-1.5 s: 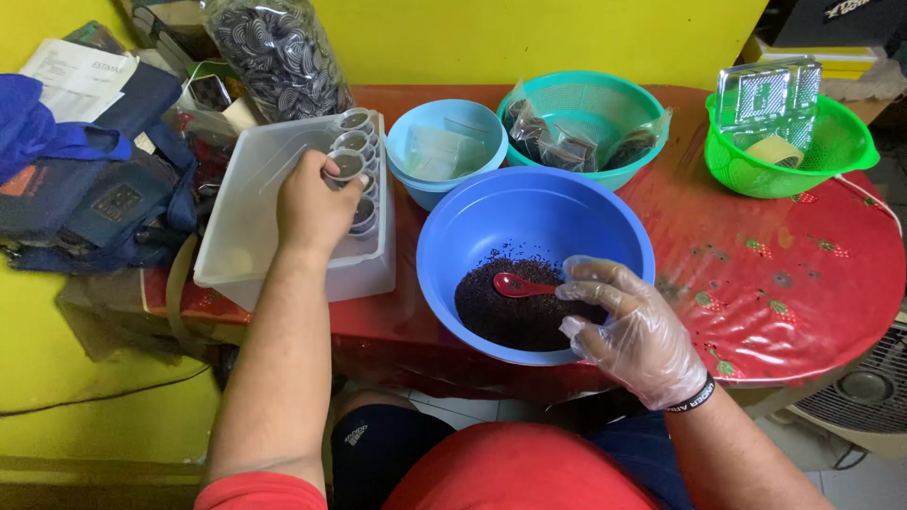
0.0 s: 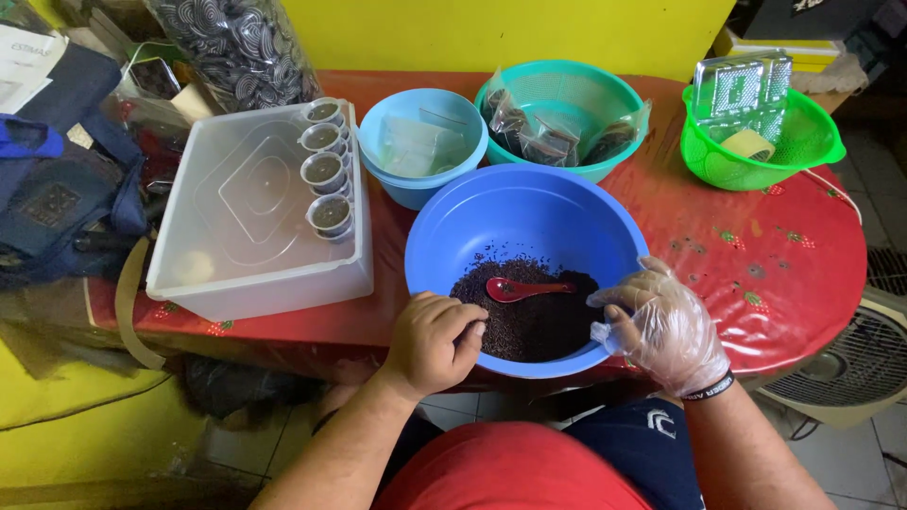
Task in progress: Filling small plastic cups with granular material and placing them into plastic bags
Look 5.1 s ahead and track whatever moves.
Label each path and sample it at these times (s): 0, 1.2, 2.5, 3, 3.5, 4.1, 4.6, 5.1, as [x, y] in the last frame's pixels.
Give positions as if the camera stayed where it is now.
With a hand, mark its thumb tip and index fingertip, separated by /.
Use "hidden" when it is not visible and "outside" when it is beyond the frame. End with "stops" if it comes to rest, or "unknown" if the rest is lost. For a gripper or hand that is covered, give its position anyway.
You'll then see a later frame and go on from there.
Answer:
stack of empty clear plastic bags: [415, 146] [415, 159] [568, 124] stops
small clear plastic bag: hidden hidden hidden hidden [493, 79] [565, 29] hidden hidden
left hand: [484, 325]/[486, 318] [403, 109]/[405, 115] [449, 162]/[417, 159] [430, 102]/[411, 125] [507, 79]/[470, 83] [559, 56]/[577, 38] [459, 91]/[441, 81] [452, 156]/[431, 152]
right hand: [601, 313]/[599, 304] [611, 290]/[616, 270] [604, 299]/[608, 280] [603, 289]/[606, 273] [616, 289]/[617, 277] [627, 288]/[628, 289] [609, 275]/[620, 275] [613, 275]/[618, 274]

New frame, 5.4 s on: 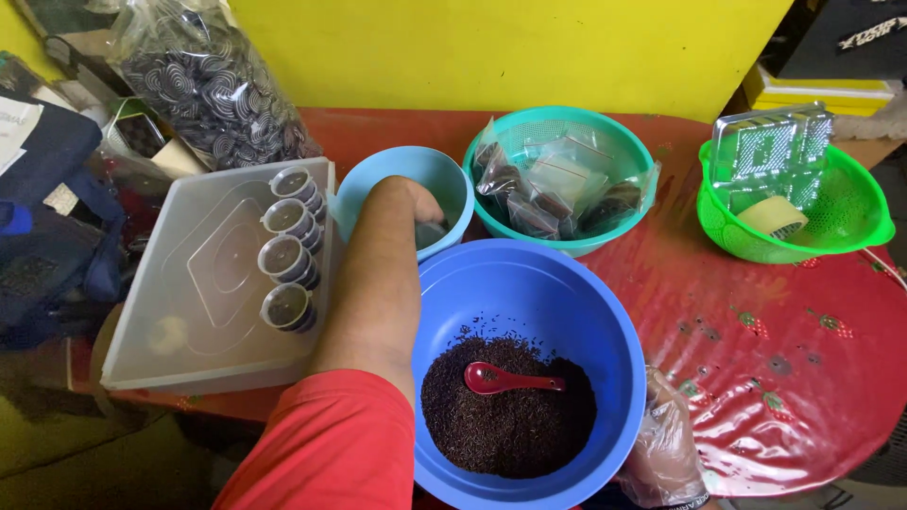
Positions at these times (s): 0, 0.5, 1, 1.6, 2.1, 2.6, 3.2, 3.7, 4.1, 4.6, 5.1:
small clear cup with hinged lid: hidden hidden [434, 195] [531, 309] [527, 342] [527, 342] [527, 342] [527, 342] [527, 342] [527, 342] [535, 343]
small clear cup with hinged lid: hidden hidden [417, 213] [490, 328] [481, 330] [453, 341] [453, 341] [470, 334] [446, 283] [419, 224] [417, 218]
small clear cup with hinged lid: hidden hidden [404, 209] [494, 339] [501, 339] [431, 204] [392, 241] stops
left hand: [442, 224]/[431, 234] [434, 222]/[426, 230] [419, 197]/[431, 197] [522, 302]/[531, 297] [526, 302]/[536, 268] [416, 147]/[413, 172] [411, 169]/[387, 156] [494, 339]/[499, 319] [502, 301]/[483, 269] [431, 218]/[403, 189] [525, 365]/[543, 333]
right hand: [607, 387]/[607, 378] [607, 396]/[606, 380] [609, 396]/[606, 389] [597, 394]/[599, 381] [592, 405]/[593, 393] stops

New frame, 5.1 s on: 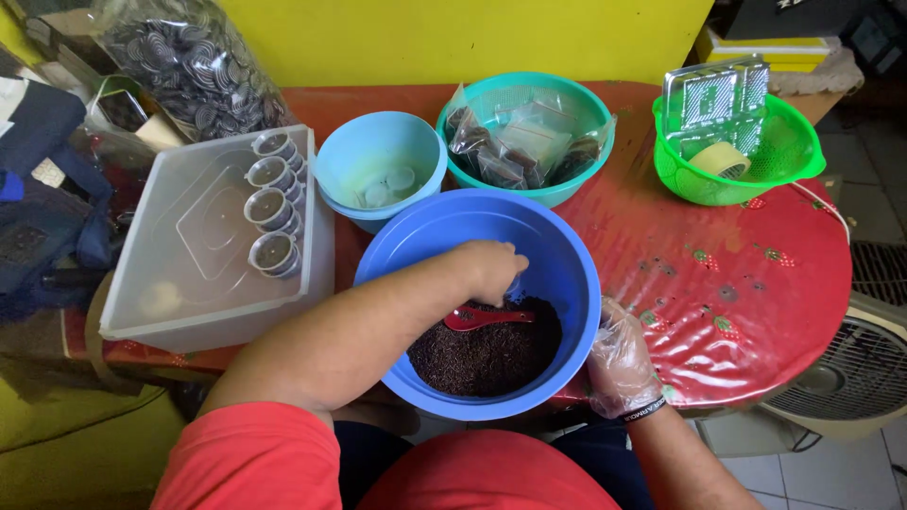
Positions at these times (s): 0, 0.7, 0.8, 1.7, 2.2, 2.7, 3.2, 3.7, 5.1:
small clear cup with hinged lid: [510, 282] [434, 277] [442, 277] [445, 273] [439, 251] [446, 250] [439, 253] [442, 247] [440, 262]
left hand: [502, 301]/[517, 273] [438, 299]/[445, 267] [449, 301]/[454, 265] [446, 297]/[455, 226] [433, 264]/[444, 223] [441, 273]/[447, 214] [438, 273]/[440, 205] [438, 279]/[439, 200] [430, 288]/[441, 203]
right hand: [564, 320]/[565, 315] [568, 293]/[575, 280] [476, 327]/[479, 293] [464, 248]/[467, 247] [460, 272]/[459, 269] [449, 270]/[437, 247] [454, 286]/[451, 268] [443, 277]/[428, 255] [439, 296]/[452, 283]

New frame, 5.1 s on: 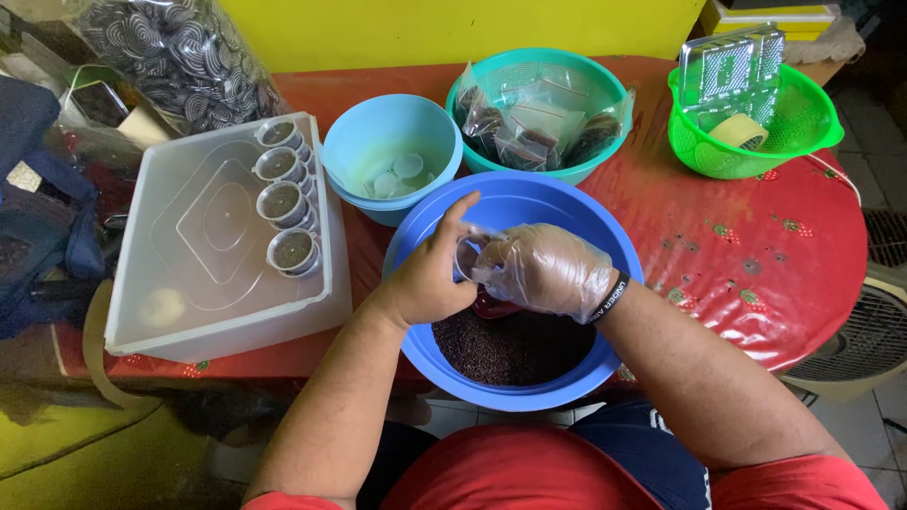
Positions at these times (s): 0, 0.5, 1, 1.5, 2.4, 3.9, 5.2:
red soup spoon: [497, 307] [497, 307] [497, 307] [497, 307] [497, 307] [486, 278] [514, 242]
small clear cup with hinged lid: [476, 255] [472, 240] [473, 236] [471, 229] [488, 242] [460, 239] [466, 242]
left hand: [466, 283]/[475, 193] [464, 267]/[470, 183] [468, 264]/[463, 184] [471, 254]/[463, 187] [490, 273]/[476, 198] [479, 245]/[456, 230] [473, 263]/[467, 215]
right hand: [477, 291]/[489, 276] [486, 283]/[491, 248] [493, 300]/[484, 269] [500, 246]/[501, 243] [500, 224]/[497, 215] [504, 267]/[500, 242] [529, 202]/[523, 215]

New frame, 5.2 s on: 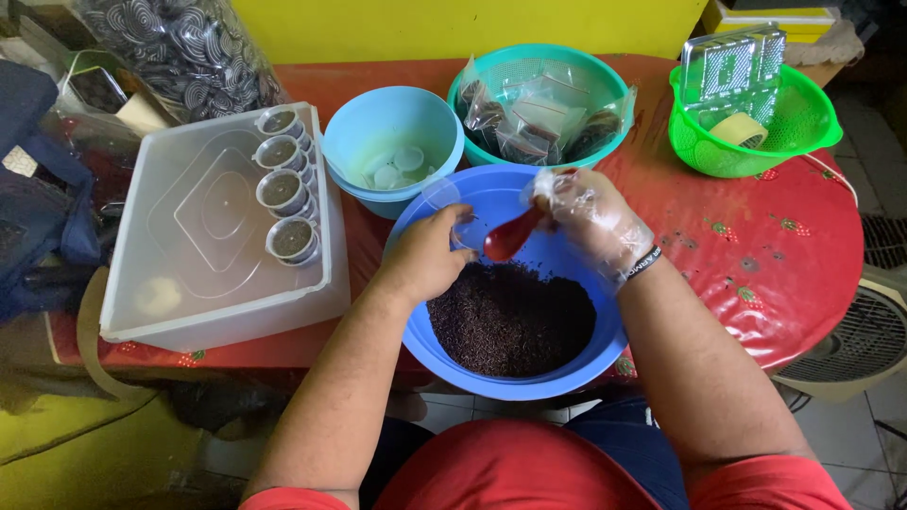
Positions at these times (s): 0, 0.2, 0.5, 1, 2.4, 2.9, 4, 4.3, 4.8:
red soup spoon: [514, 234] [501, 224] [512, 230] [515, 289] [507, 257] [527, 274] [524, 294] [511, 272] [527, 267]
small clear cup with hinged lid: [465, 235] [468, 238] [469, 236] [472, 239] [472, 254] [479, 254] [481, 255] stops
left hand: [472, 257]/[467, 209] [475, 263]/[471, 215] [472, 259]/[467, 211] [471, 264]/[468, 219] [469, 275]/[478, 236] [475, 277]/[481, 232] [470, 275]/[478, 235] [470, 277]/[481, 238] [466, 278]/[481, 242]
right hand: [529, 196]/[523, 209] [517, 214]/[507, 201] [528, 202]/[523, 201] [519, 287]/[506, 273] [527, 207]/[526, 227] [509, 233]/[515, 235] [508, 258]/[511, 271] [524, 217]/[518, 228] [523, 234]/[526, 240]

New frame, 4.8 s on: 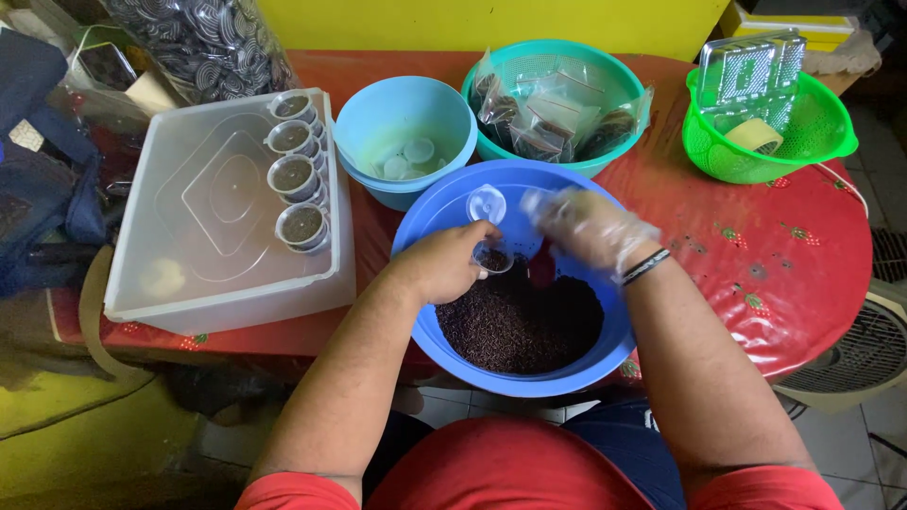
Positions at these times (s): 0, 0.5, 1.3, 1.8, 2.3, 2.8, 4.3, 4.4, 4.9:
red soup spoon: [543, 264] [526, 242] [529, 261] [539, 273] [523, 228] [527, 293] [534, 262] [532, 285] [526, 216]
right hand: [537, 231]/[539, 237] [552, 199]/[551, 206] [544, 206]/[537, 225] [528, 242]/[531, 248] [551, 193]/[544, 200] [526, 250]/[521, 263] [536, 220]/[532, 227] [527, 239]/[527, 246] [562, 184]/[557, 193]

